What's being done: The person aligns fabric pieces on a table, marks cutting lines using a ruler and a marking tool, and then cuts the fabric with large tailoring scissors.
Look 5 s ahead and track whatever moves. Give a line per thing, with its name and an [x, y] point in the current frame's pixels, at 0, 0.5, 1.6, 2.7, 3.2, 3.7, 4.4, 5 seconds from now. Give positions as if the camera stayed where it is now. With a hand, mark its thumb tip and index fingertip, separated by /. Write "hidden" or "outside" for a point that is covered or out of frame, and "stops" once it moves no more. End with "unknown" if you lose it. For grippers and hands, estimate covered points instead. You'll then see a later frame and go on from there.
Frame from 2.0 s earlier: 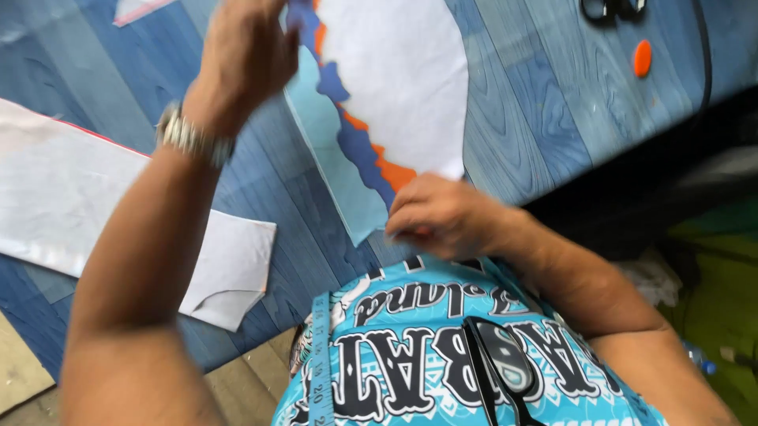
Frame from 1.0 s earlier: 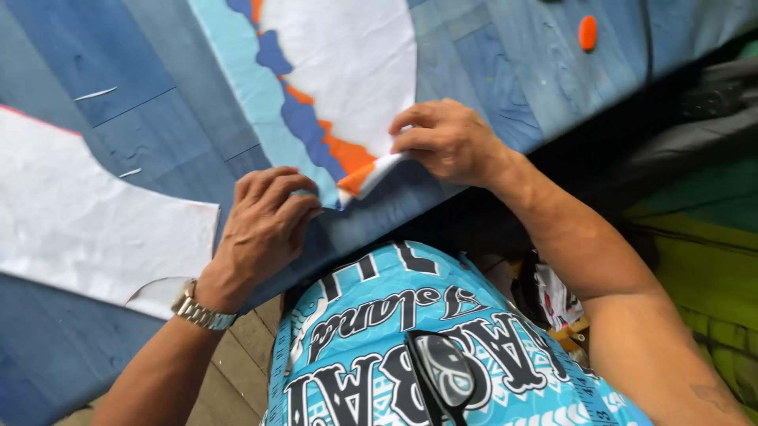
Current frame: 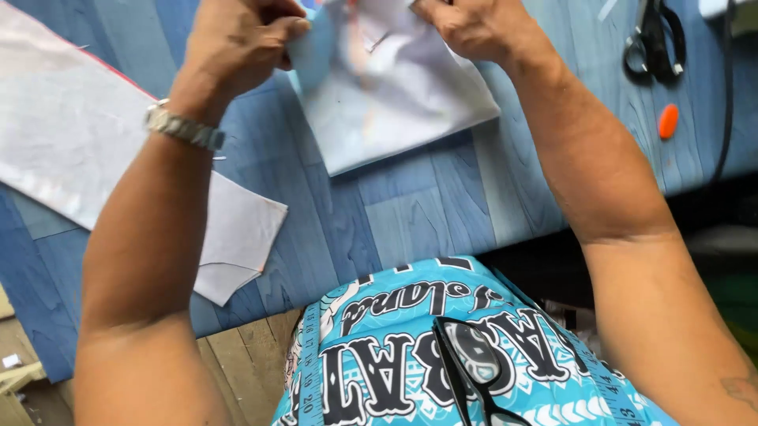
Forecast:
left hand: [302, 25]/[306, 25] [288, 21]/[291, 20] [281, 16]/outside [281, 13]/outside [277, 17]/[266, 18] [276, 15]/[270, 16] [276, 14]/outside [275, 9]/outside
right hand: [435, 9]/[442, 27] [409, 1]/[431, 6] outside outside unknown

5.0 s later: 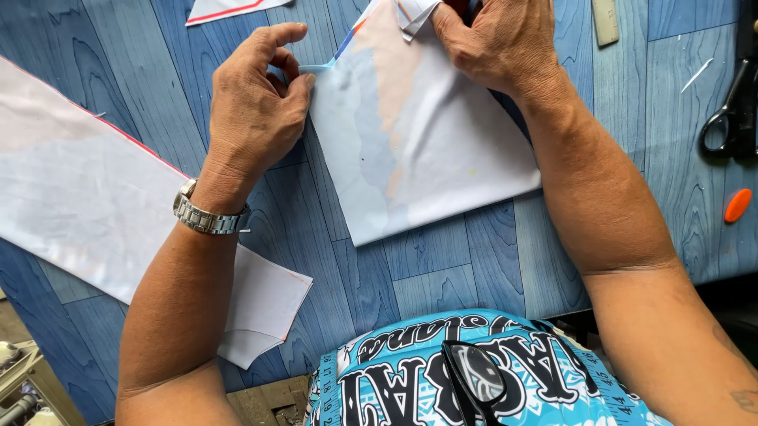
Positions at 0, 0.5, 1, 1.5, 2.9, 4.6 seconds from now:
small white fabric scrap with red stripe: [235, 8] [235, 8] [235, 8] hidden [451, 198] [132, 1]
left hand: [303, 79]/[308, 33] [299, 74]/[308, 31] [231, 12]/outside unknown
right hand: [441, 2]/[475, 23] outside/[450, 10] outside/[487, 6] [533, 183]/[535, 175] [503, 251]/[506, 208] [537, 68]/[566, 23]

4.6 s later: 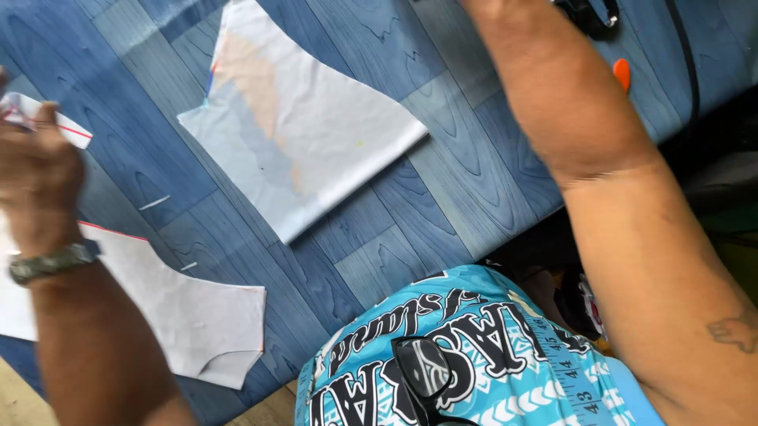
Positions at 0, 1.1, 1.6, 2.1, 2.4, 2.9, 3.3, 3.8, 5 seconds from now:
small white fabric scrap with red stripe: [41, 118] [68, 134] stops
metal L-square ruler: hidden [191, 300] [257, 328] [283, 316] [298, 236] [335, 280] [360, 328] [355, 324] [357, 318]
left hand: [38, 102]/[49, 115] [252, 373]/[240, 344] [150, 248]/[116, 222] [78, 325]/[90, 307] [263, 204]/[250, 193] [219, 306]/[111, 318] [332, 354]/[339, 324] [332, 354]/[335, 327] [300, 236]/[262, 190]

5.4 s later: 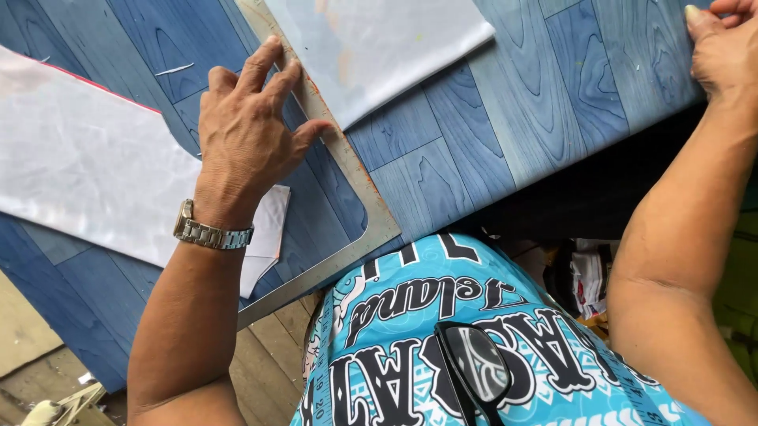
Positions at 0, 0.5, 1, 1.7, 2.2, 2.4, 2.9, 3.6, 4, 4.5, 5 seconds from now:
metal L-square ruler: [381, 225] [375, 227] [372, 225] [375, 231] [379, 226] [383, 227] [382, 278] [347, 101] stops
orange tailor's chalk: hidden [449, 71] [319, 112] [422, 137] [495, 154] [480, 161] [386, 121] [516, 50] [527, 55] [491, 68] [438, 57]
left hand: [335, 129]/[300, 65] [333, 129]/[294, 63] [327, 128]/[287, 62] [329, 132]/[295, 58] [351, 215]/[327, 186] [348, 273]/[341, 249] [312, 307]/[312, 298] [337, 71]/[327, 65] [335, 74]/[330, 69] [342, 73]/[330, 70] [336, 82]/[330, 74]
right hand: [695, 2]/[712, 4] [474, 59]/[483, 50] [325, 117]/[332, 118] [285, 38]/[315, 51] [497, 147]/[476, 135] [481, 151]/[468, 149] [339, 128]/[351, 151] [505, 3]/[485, 22] [504, 19]/[485, 37] [476, 81]/[453, 65] [425, 71]/[430, 65]

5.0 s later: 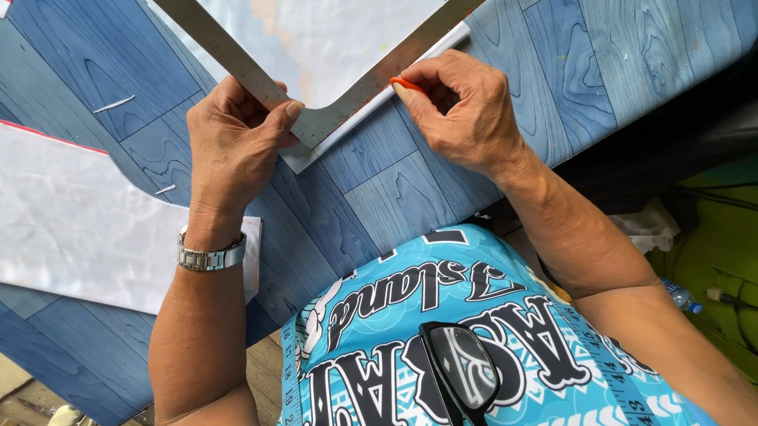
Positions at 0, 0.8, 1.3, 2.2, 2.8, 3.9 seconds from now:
orange tailor's chalk: [405, 84] [401, 82] [397, 86] [389, 84] [390, 83] [408, 69]
right hand: [395, 90]/[399, 84] [398, 83]/[398, 88] [400, 83]/[399, 87] [394, 85]/[395, 90] [395, 84]/[395, 86] [407, 77]/[415, 65]

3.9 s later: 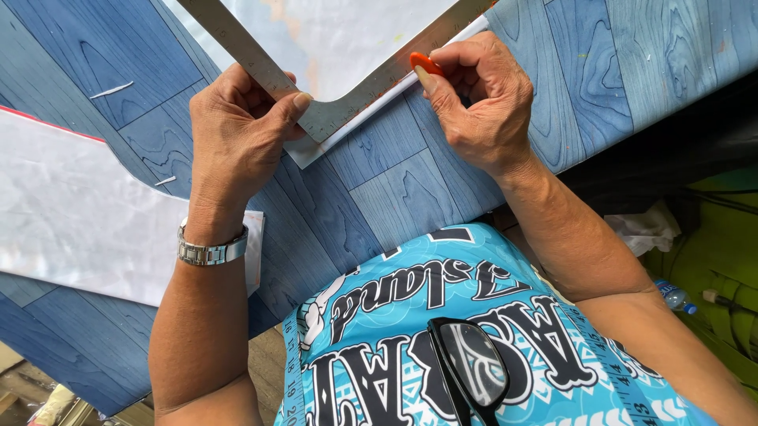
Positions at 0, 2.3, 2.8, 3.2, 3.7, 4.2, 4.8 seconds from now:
orange tailor's chalk: [424, 64] [499, 13] [464, 66] [468, 59] [443, 52] [395, 67] [382, 57]
left hand: [308, 97]/[298, 93] [346, 15]/[366, 3] unknown
right hand: [422, 72]/[432, 60] [479, 29]/[482, 9] [466, 64]/[470, 64] [473, 53]/[475, 57] [439, 67]/[436, 33] [393, 74]/[396, 76] [379, 61]/[387, 68]

